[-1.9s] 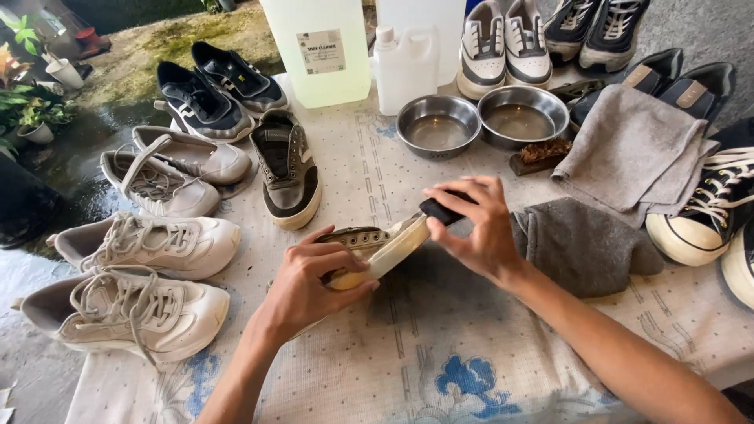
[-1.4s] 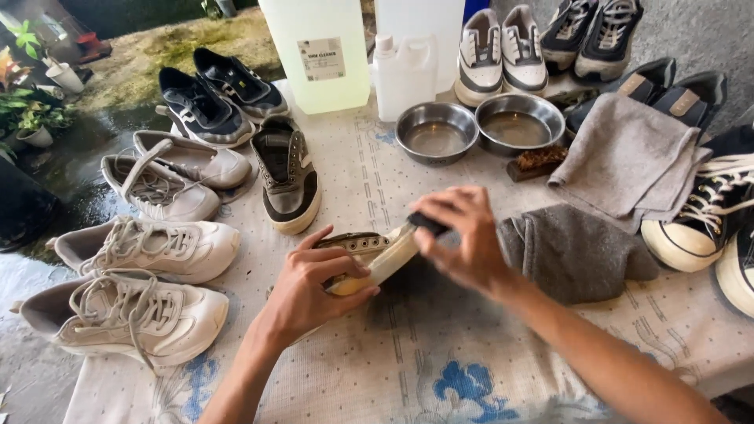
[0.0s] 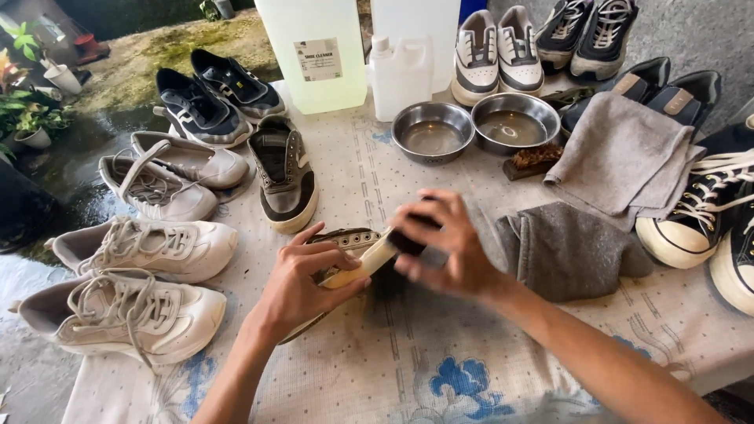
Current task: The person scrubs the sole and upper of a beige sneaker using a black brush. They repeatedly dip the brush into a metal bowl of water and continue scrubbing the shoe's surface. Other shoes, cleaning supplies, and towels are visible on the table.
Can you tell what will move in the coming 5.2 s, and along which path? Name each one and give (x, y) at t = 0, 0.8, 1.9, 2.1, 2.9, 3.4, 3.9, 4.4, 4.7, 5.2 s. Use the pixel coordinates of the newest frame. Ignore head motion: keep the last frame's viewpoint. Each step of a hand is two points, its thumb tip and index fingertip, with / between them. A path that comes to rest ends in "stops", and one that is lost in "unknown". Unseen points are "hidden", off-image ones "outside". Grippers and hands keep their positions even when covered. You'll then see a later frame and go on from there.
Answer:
black scrub brush with white bristles: (411, 234) (428, 204) (431, 209) (430, 210) (417, 232) (426, 214) (440, 209) (432, 207) (434, 210) (431, 204)
right hand: (401, 256)/(396, 221) (428, 207)/(410, 193) (419, 221)/(415, 196) (420, 220)/(416, 195) (406, 249)/(401, 214) (413, 235)/(407, 206) (424, 216)/(418, 196) (426, 209)/(417, 193) (423, 217)/(415, 198) (425, 202)/(412, 192)

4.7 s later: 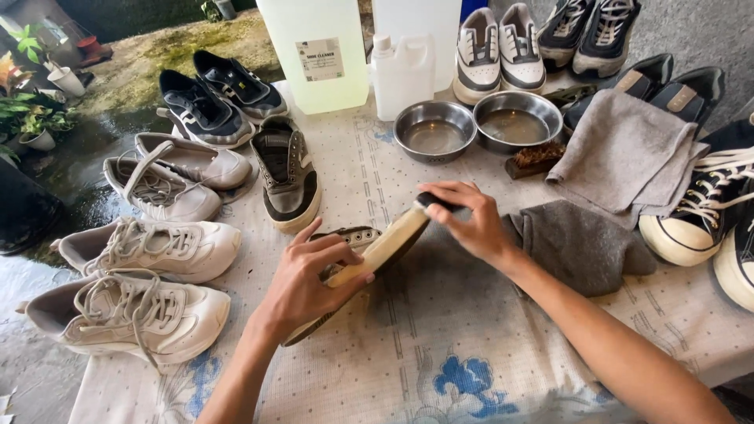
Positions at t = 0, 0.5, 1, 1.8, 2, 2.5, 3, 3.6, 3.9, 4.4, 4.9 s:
left hand: (374, 278)/(359, 266) (374, 282)/(359, 271) (376, 288)/(362, 279) (384, 300)/(370, 291) (383, 300)/(368, 291) (382, 296)/(366, 286) (375, 284)/(359, 274) (367, 274)/(353, 261) (363, 267)/(360, 247) stops
right hand: (424, 213)/(416, 193) (426, 197)/(412, 188) (434, 211)/(415, 199) (445, 209)/(420, 201) (442, 209)/(419, 202) (453, 193)/(418, 195) (439, 200)/(416, 192) (451, 196)/(428, 167) (439, 185)/(417, 172) (425, 198)/(411, 179) (422, 202)/(423, 179)

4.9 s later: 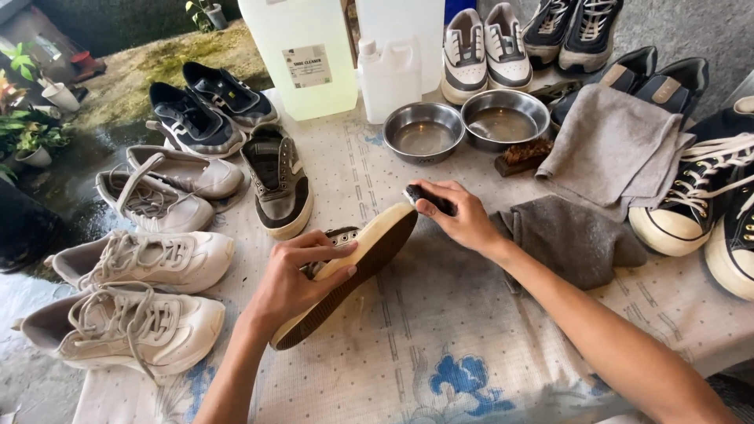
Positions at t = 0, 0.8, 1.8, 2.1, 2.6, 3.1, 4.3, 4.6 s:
black scrub brush with white bristles: (426, 199) (414, 197) (421, 197) (426, 198) (422, 198) (415, 201) (434, 180) (416, 200)
right hand: (412, 205)/(414, 182) (407, 206)/(404, 178) (410, 212)/(408, 184) (409, 212)/(410, 183) (412, 212)/(409, 184) (410, 212)/(401, 185) (462, 168)/(428, 160) (418, 210)/(406, 184)

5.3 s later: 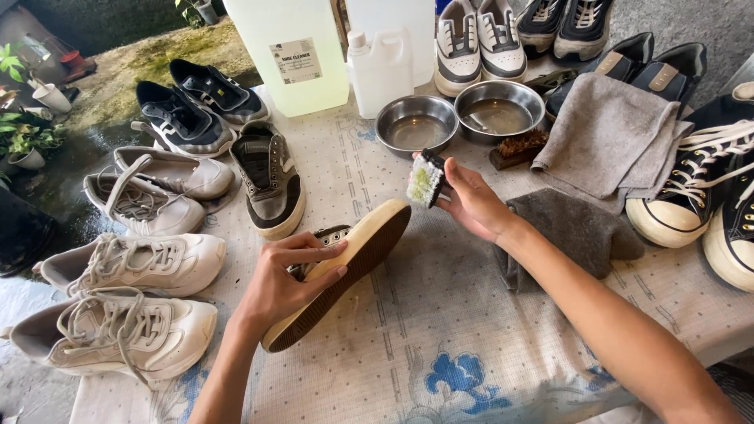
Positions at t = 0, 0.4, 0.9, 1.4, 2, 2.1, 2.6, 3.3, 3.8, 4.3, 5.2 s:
black scrub brush with white bristles: (425, 180) (410, 195) (413, 189) (413, 196) (410, 193) (408, 192) (408, 195) (413, 196) (415, 194) (413, 191) (419, 202)
left hand: (344, 271)/(347, 255) (344, 271)/(347, 253) (345, 272)/(347, 255) (345, 270)/(348, 253) (347, 272)/(348, 255) (347, 272)/(348, 255) (347, 273)/(349, 254) (348, 273)/(350, 255) (346, 273)/(349, 255) (349, 277)/(351, 258) (362, 293)/(369, 268)
right hand: (446, 161)/(420, 155) (409, 207)/(400, 179) (421, 182)/(405, 173) (414, 183)/(412, 170) (405, 193)/(404, 174) (406, 191)/(402, 171) (400, 207)/(395, 177) (415, 188)/(407, 176) (415, 185)/(409, 171) (421, 176)/(407, 167) (425, 207)/(401, 194)

